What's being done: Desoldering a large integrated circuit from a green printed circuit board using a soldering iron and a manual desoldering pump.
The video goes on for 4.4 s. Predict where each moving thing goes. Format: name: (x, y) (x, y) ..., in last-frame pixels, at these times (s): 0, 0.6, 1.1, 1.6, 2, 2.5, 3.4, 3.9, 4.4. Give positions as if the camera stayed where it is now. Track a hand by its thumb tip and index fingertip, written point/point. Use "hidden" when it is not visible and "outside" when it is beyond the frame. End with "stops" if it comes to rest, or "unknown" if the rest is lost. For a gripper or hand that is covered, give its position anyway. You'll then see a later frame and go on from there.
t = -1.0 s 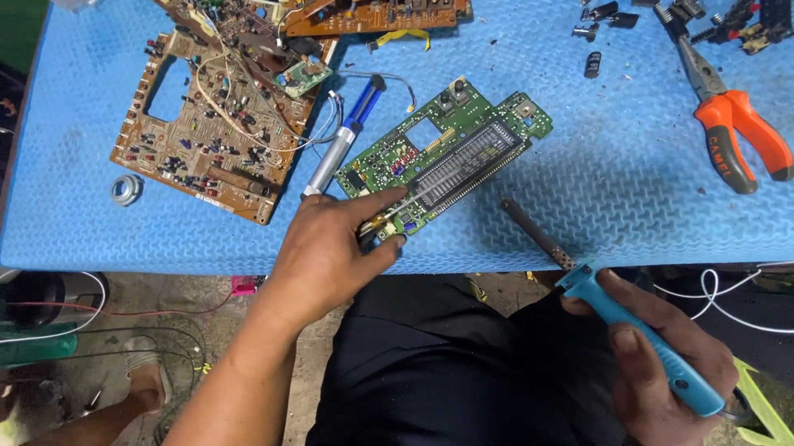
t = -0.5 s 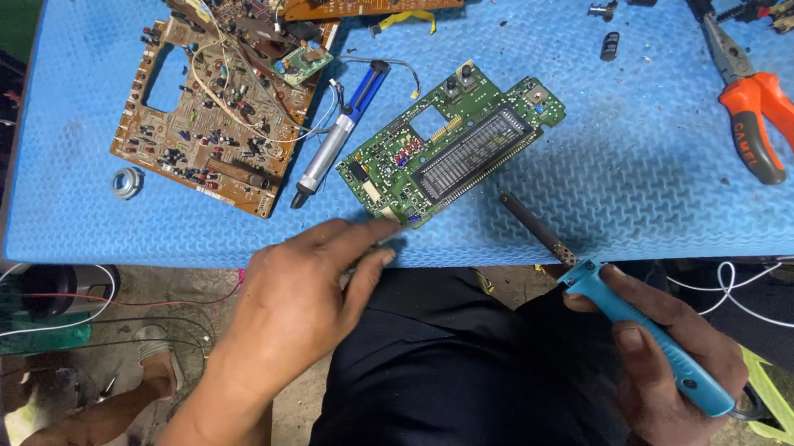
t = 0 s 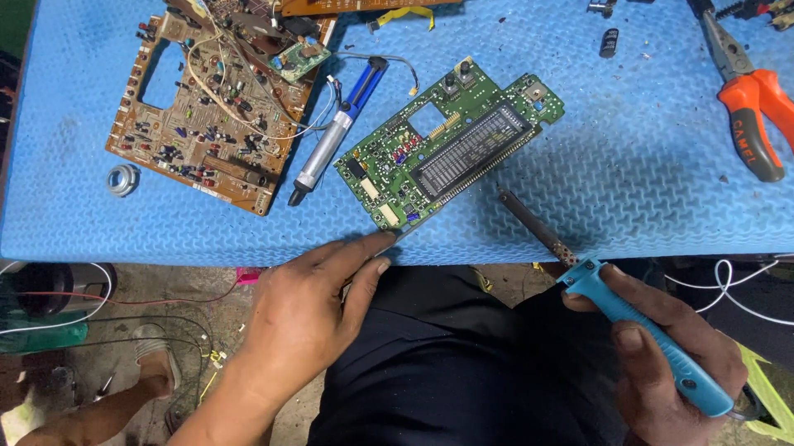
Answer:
blue-handled soldering iron: (610, 301) (606, 301) (595, 297) (585, 297) (583, 299) (586, 299) (591, 301) (587, 232) (509, 103)
left hand: (381, 263)/(391, 235) (379, 262)/(388, 232) (380, 258)/(391, 231) (390, 263)/(398, 234) (389, 259)/(397, 238) (401, 251)/(403, 202) (398, 247)/(403, 205) (401, 246)/(385, 225) (389, 243)/(372, 233)
right hand: (617, 318)/(610, 271) (613, 316)/(607, 272) (604, 319)/(597, 269) (593, 317)/(589, 270) (593, 317)/(591, 272) (596, 321)/(592, 272) (602, 322)/(594, 271) (560, 275)/(578, 229) (494, 165)/(493, 126)

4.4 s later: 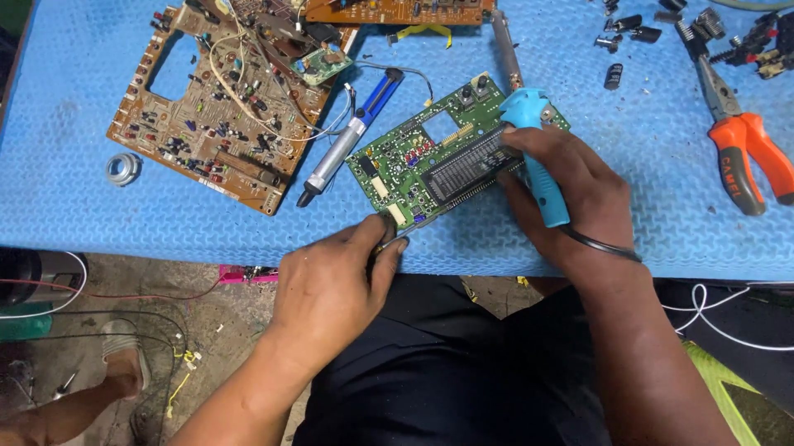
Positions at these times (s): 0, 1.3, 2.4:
blue-handled soldering iron: (526, 120) (572, 154) (544, 310)
left hand: (398, 247)/(381, 236) (394, 254)/(396, 244) (399, 252)/(400, 241)
right hand: (506, 178)/(510, 141) (538, 198)/(558, 163) (546, 327)/(542, 289)

